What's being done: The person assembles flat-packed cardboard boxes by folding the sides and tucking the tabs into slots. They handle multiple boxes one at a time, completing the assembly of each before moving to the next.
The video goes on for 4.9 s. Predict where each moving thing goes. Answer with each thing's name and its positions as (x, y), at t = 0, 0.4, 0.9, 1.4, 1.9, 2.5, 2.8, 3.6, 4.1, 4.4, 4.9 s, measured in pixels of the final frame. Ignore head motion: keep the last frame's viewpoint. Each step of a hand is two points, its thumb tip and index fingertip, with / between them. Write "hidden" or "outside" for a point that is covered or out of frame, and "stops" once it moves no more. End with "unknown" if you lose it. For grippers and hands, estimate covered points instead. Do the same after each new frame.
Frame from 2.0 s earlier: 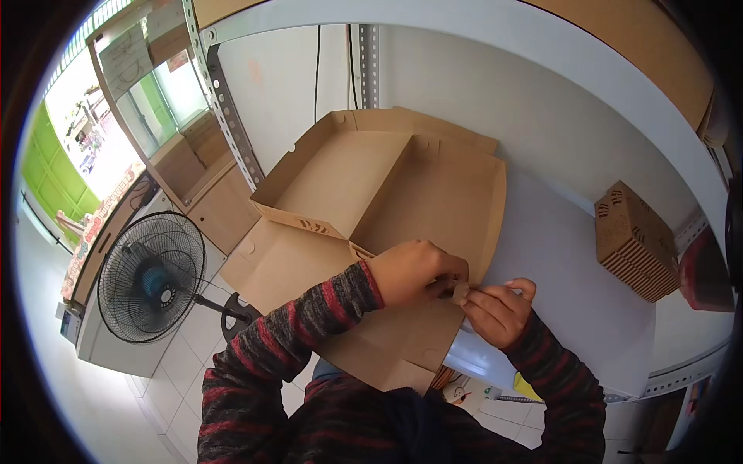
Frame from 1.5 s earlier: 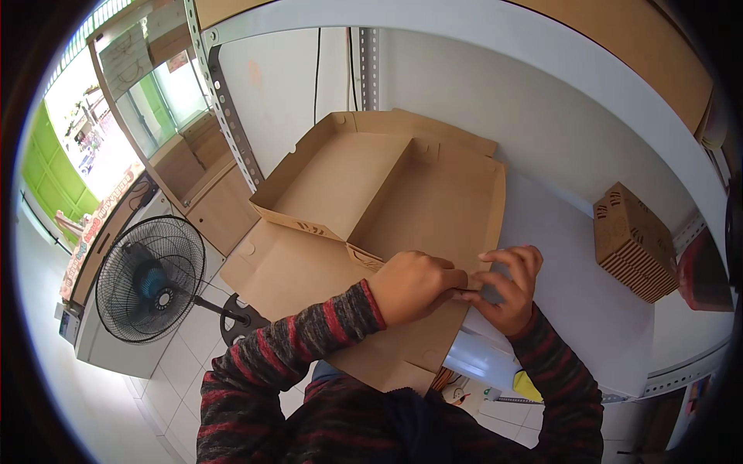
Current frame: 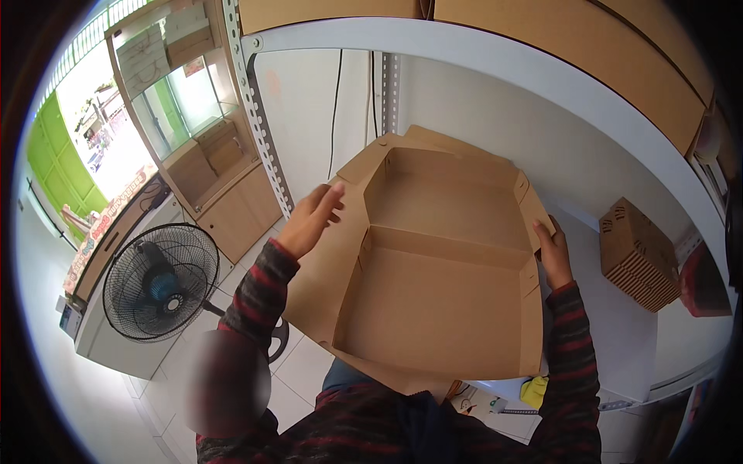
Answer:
assembled donut-print cardboard box: (441, 258) (442, 234) (430, 239) (425, 268) (413, 266) (391, 232) (391, 228) (400, 223) (407, 227) (405, 222) (369, 226)
left hand: (337, 187)/(339, 201) (346, 185)/(354, 176) (337, 209)/(343, 192) (299, 267)/(296, 223) (330, 304)/(309, 260) (389, 323)/(332, 264) (420, 325)/(377, 274) (411, 316)/(384, 272) (408, 317)/(400, 289) (402, 318)/(373, 266) (284, 253)/(306, 235)
right hand: (533, 219)/(531, 214) (547, 224)/(543, 210) (522, 243)/(526, 229) (538, 242)/(542, 215) (482, 350)/(515, 293) (430, 315)/(454, 264) (413, 316)/(431, 267) (411, 317)/(430, 267) (413, 315)/(433, 265) (415, 308)/(421, 262) (437, 304)/(444, 310)

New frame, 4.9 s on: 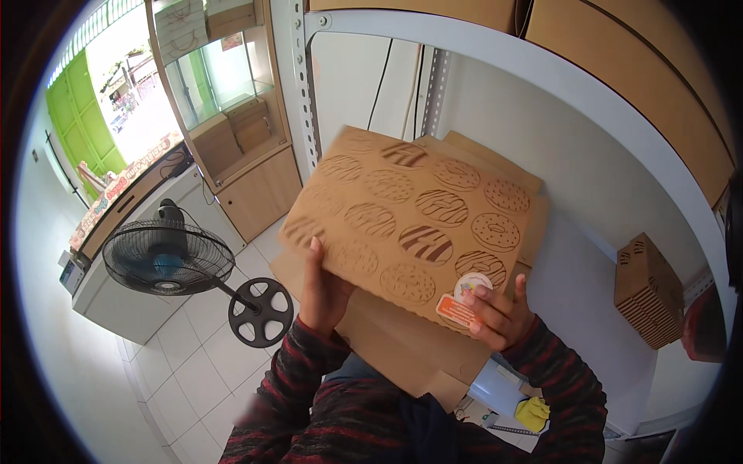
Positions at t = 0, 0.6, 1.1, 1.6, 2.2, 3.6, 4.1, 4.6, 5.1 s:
assembled donut-print cardboard box: (412, 226) (445, 205) (489, 241) (628, 365) (633, 356) stops
flat unfolded cardboard box blank: (395, 331) (395, 331) (395, 331) (395, 331) (395, 331) (395, 331) (395, 331) (414, 261) (426, 270)
left hand: (319, 240)/(342, 225) (342, 248)/(353, 224) (415, 303)/(420, 270) (380, 337)/(382, 285) (376, 329)/(376, 282) (288, 278)/(273, 253) (292, 279)/(279, 264) (275, 261)/(280, 263) (334, 293)/(352, 280)
right hand: (465, 313)/(474, 321) (522, 273)/(518, 247) (536, 294)/(534, 272) (645, 402)/(640, 413) (633, 378)/(646, 387) (425, 357)/(423, 340) (426, 350)/(423, 339) (439, 327)/(438, 315) (486, 274)/(489, 272)

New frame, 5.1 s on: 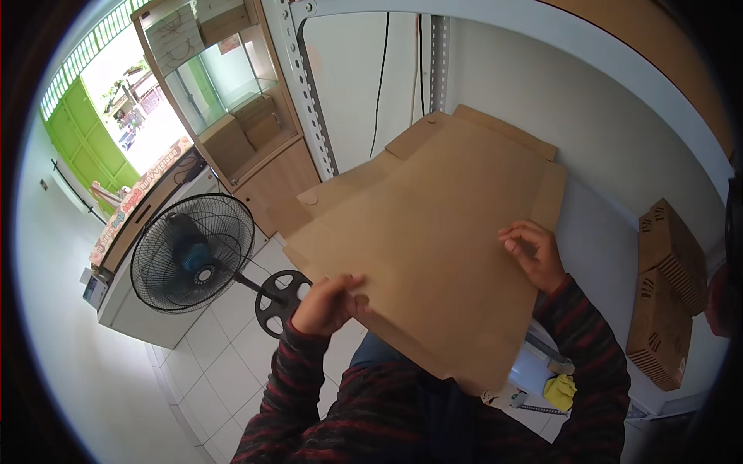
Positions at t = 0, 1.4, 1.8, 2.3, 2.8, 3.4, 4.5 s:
flat unfolded cardboard box blank: (441, 244) (437, 234) (436, 235) (446, 235) (443, 234) (448, 238) (451, 227)
left hand: (350, 275)/(368, 261) (405, 334)/(423, 325) (365, 295)/(369, 279) (310, 271)/(310, 244) (319, 262)/(306, 234) (314, 210)/(339, 211) (353, 236)/(355, 231)
right hand: (505, 245)/(508, 244) (458, 358)/(453, 333) (467, 352)/(458, 335) (469, 371)/(463, 367) (473, 372)/(467, 367) (533, 256)/(536, 249) (482, 314)/(485, 282)

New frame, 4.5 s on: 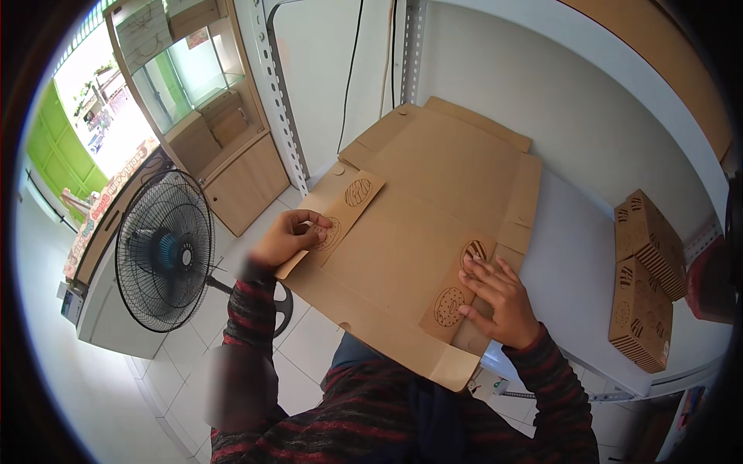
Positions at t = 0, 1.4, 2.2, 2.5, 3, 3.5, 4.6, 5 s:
flat unfolded cardboard box blank: (424, 220) (426, 218) (415, 215) (417, 213) (422, 203) (426, 201) (464, 231) (499, 232)
left hand: (324, 235)/(327, 228) (311, 227)/(273, 207) (334, 251)/(334, 238) (333, 255)/(331, 243) (342, 248)/(381, 232) (312, 263)/(350, 231) (347, 222)/(342, 196) (424, 273)/(420, 206)
right hand: (463, 309)/(464, 276) (483, 340)/(486, 336) (473, 332)/(479, 316) (479, 338)/(487, 328) (533, 245)/(537, 236) (552, 178)/(535, 191) (589, 255)/(585, 245) (604, 244)/(601, 229)

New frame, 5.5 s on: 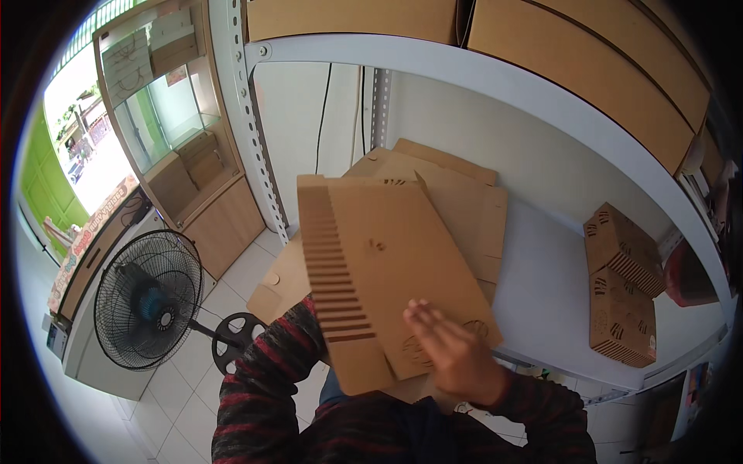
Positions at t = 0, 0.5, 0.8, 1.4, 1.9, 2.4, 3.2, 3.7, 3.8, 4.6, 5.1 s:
flat unfolded cardboard box blank: (401, 273) (397, 269) (467, 262) (469, 262) (473, 256) (418, 267) (471, 258) (453, 259) (455, 259) (456, 263) (434, 235)
right hand: (437, 353)/(415, 313) (421, 344)/(404, 312) (586, 256)/(575, 239) (575, 251)/(541, 238) (570, 246)/(524, 232) (426, 290)/(426, 242) (600, 223)/(565, 207) (558, 226)/(533, 227) (548, 228)/(533, 220) (546, 236)/(545, 210) (538, 222)/(529, 213)

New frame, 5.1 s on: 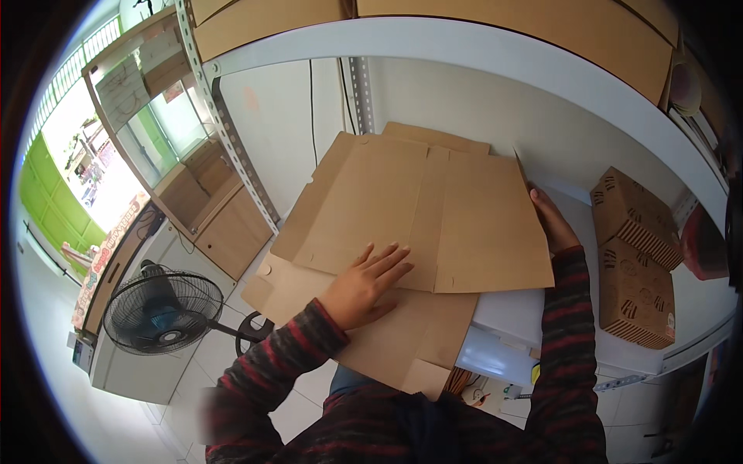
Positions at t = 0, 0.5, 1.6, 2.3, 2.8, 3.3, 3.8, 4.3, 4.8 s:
flat unfolded cardboard box blank: (418, 215) (422, 213) (423, 209) (420, 209) (423, 212) (439, 217) (474, 263) (445, 243) (413, 258)
left hand: (394, 303)/(412, 264) (397, 236)/(394, 234) (464, 261)/(450, 260) (492, 273)/(488, 246) (535, 282)/(526, 271) (557, 311)/(543, 299) (466, 410)/(461, 387) (281, 302)/(301, 284) (297, 325)/(285, 287)
right hand: (531, 191)/(524, 183) (534, 222)/(526, 218) (533, 219)/(528, 213) (531, 209)/(526, 209) (534, 217)/(526, 211) (564, 203)/(546, 192) (553, 224)/(538, 202) (547, 206)/(553, 158) (541, 185)/(518, 200)

